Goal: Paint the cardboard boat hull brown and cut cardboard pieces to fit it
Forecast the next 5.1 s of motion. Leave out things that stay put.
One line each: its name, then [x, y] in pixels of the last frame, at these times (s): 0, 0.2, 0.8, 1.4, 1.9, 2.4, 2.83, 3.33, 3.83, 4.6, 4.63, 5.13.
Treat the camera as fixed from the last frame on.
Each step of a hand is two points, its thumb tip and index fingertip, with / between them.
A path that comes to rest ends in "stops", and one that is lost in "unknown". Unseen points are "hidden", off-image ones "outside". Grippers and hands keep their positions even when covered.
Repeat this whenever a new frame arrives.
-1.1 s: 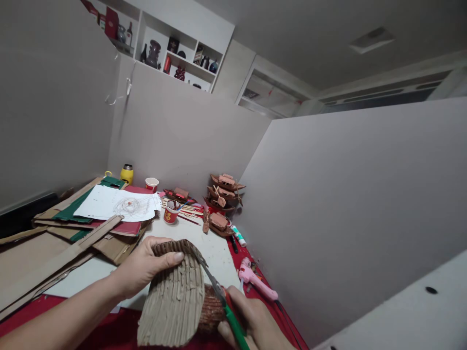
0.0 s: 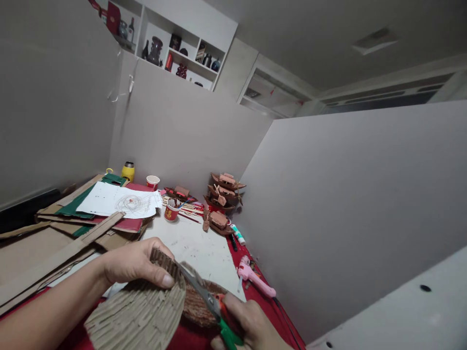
corrugated cardboard piece: [146, 309] [137, 309] [188, 252] [168, 223] [176, 233] [177, 237] [184, 248] [184, 253] [179, 253] [174, 269] [174, 269] [172, 281]
green and orange scissors: [217, 308] [220, 297] [230, 248] [234, 271] [223, 278] [225, 281] [231, 286] [232, 292] [233, 278] [220, 283] [220, 283] [217, 288]
left hand: [174, 288]/[158, 286] [168, 291]/[163, 286] [180, 250]/[187, 238] [172, 227]/[172, 227] [179, 236]/[182, 242] [181, 237]/[180, 243] [188, 249]/[184, 260] [189, 257]/[191, 262] [180, 255]/[183, 242] [179, 241]/[180, 248] [179, 241]/[179, 248] [183, 251]/[183, 256]
right hand: [213, 338]/[220, 328] [214, 319]/[226, 316] [208, 254]/[216, 257] [224, 293]/[225, 266] [222, 305]/[220, 273] [220, 301]/[221, 304] [225, 310]/[224, 304] [223, 316]/[223, 314] [224, 300]/[225, 294] [217, 306]/[216, 305] [217, 307]/[217, 307] [211, 311]/[215, 306]

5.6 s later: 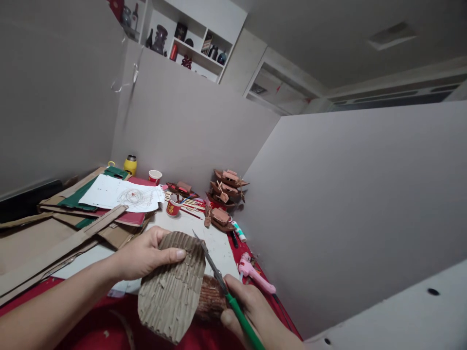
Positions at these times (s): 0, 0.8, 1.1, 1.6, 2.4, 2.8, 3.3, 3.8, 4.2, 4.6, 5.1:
corrugated cardboard piece: [173, 285] [61, 223] [73, 231] [136, 235] [115, 266] [183, 274] [239, 264] [215, 278] [212, 284] [214, 283] [212, 277]
green and orange scissors: [225, 290] [188, 310] outside [211, 246] [216, 243] stops
brown cardboard boat hull: [209, 298] [209, 298] [209, 298] [209, 298] [209, 298] [209, 298] [220, 294] [235, 288] stops
thin curved cardboard offcut: [126, 327] [126, 327] outside outside outside outside stops
left hand: [190, 256]/[187, 264] [67, 216]/[63, 207] [72, 223]/[73, 216] [129, 244]/[127, 247] [100, 270]/[116, 242] [168, 273]/[186, 246] [192, 310]/[198, 308] [196, 263]/[192, 268] [212, 276]/[198, 265] [209, 277]/[208, 272] [197, 268]/[203, 266]
right hand: [217, 312]/[220, 307] [190, 321]/[198, 320] outside [216, 250]/[219, 249] outside/[111, 340] [205, 264]/[203, 235] [233, 263]/[226, 257] [218, 271]/[219, 275] [216, 273]/[216, 275] [215, 277]/[216, 276] [216, 279]/[218, 275]

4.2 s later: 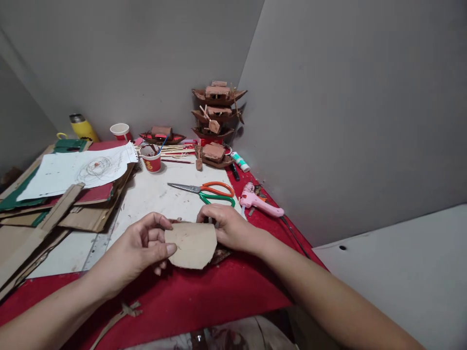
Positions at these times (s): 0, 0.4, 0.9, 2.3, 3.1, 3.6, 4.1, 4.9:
corrugated cardboard piece: [192, 245] [195, 242] [195, 234] [187, 236] [187, 238] [188, 240] [187, 245] [188, 235]
brown cardboard boat hull: [208, 257] [208, 257] [208, 257] [172, 226] [173, 229] [175, 232] [174, 236] [187, 242]
left hand: [181, 245]/[170, 232] [181, 244]/[182, 236] [173, 233]/[179, 229] [160, 254]/[175, 246] [164, 245]/[164, 257] [173, 264]/[177, 255] [172, 261]/[173, 268] [174, 245]/[174, 260]
right hand: [202, 226]/[201, 229] [202, 230]/[202, 230] [205, 230]/[205, 227] [199, 233]/[197, 237] [200, 234]/[197, 237] [200, 235]/[198, 238] [203, 241]/[197, 243] [201, 229]/[190, 216]

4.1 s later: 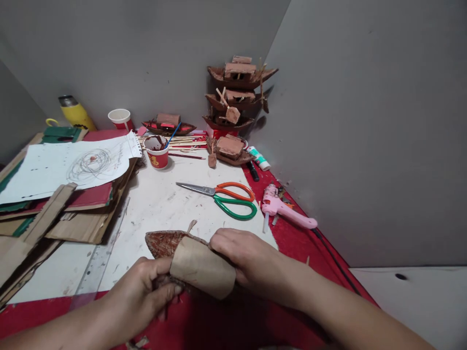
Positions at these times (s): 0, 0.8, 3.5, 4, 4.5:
corrugated cardboard piece: [203, 266] [206, 256] [218, 296] [211, 267] [216, 281]
brown cardboard boat hull: [190, 262] [213, 281] [189, 274] [209, 293] [224, 317]
left hand: [185, 289]/[186, 296] [189, 273]/[187, 287] [174, 277]/[186, 238] [193, 265]/[198, 278] [196, 274]/[204, 278]
right hand: [223, 262]/[216, 265] [220, 247]/[207, 230] [226, 276]/[227, 282] [227, 253]/[217, 251] [234, 254]/[232, 267]

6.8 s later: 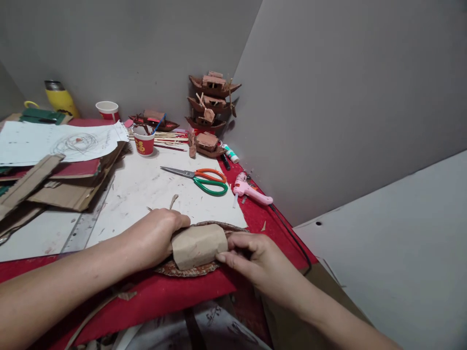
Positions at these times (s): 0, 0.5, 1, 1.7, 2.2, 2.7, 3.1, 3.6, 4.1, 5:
corrugated cardboard piece: [199, 246] [198, 250] [194, 249] [197, 249] [198, 252] [208, 247] [205, 252] [217, 217] [185, 191] [173, 233]
brown cardboard boat hull: [198, 262] [198, 262] [198, 262] [198, 262] [198, 267] [211, 256] [205, 266] [206, 221] [172, 188] [162, 253]
left hand: [175, 243]/[182, 248] [179, 245]/[193, 247] [185, 243]/[188, 248] [187, 278]/[196, 209] [185, 271]/[209, 232] [185, 269]/[211, 228] [179, 273]/[210, 228] [169, 204]/[160, 166] [180, 187]/[170, 163] [164, 194]/[181, 206]
right hand: [216, 254]/[221, 266] [206, 265]/[194, 231] [204, 262]/[192, 246] [207, 265]/[198, 244] [216, 265]/[204, 246] [242, 277]/[230, 214] [218, 279]/[202, 225] [220, 241]/[218, 196] [177, 222]/[190, 171] [190, 217]/[168, 201]

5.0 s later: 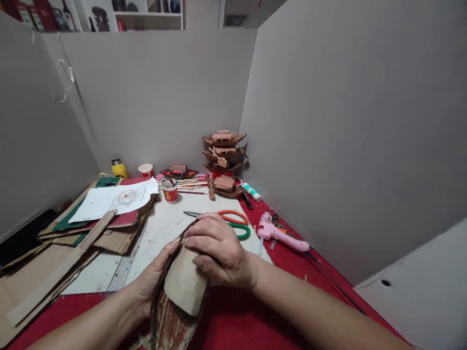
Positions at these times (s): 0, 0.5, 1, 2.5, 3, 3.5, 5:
corrugated cardboard piece: [188, 278] [188, 288] [183, 284] [163, 248] [164, 242] [168, 241] [171, 246]
brown cardboard boat hull: [179, 297] [180, 306] [173, 300] [154, 261] [158, 255] [162, 255] [166, 261]
left hand: [184, 241]/[196, 253] [185, 242]/[211, 267] [180, 240]/[204, 263] [161, 220]/[187, 238] [162, 223]/[182, 236] [164, 223]/[181, 232] [166, 225]/[183, 231]
right hand: [194, 264]/[181, 250] [191, 267]/[188, 266] [205, 285]/[191, 243] [203, 243]/[196, 225] [201, 244]/[195, 223] [201, 247]/[195, 224] [190, 261]/[190, 222]

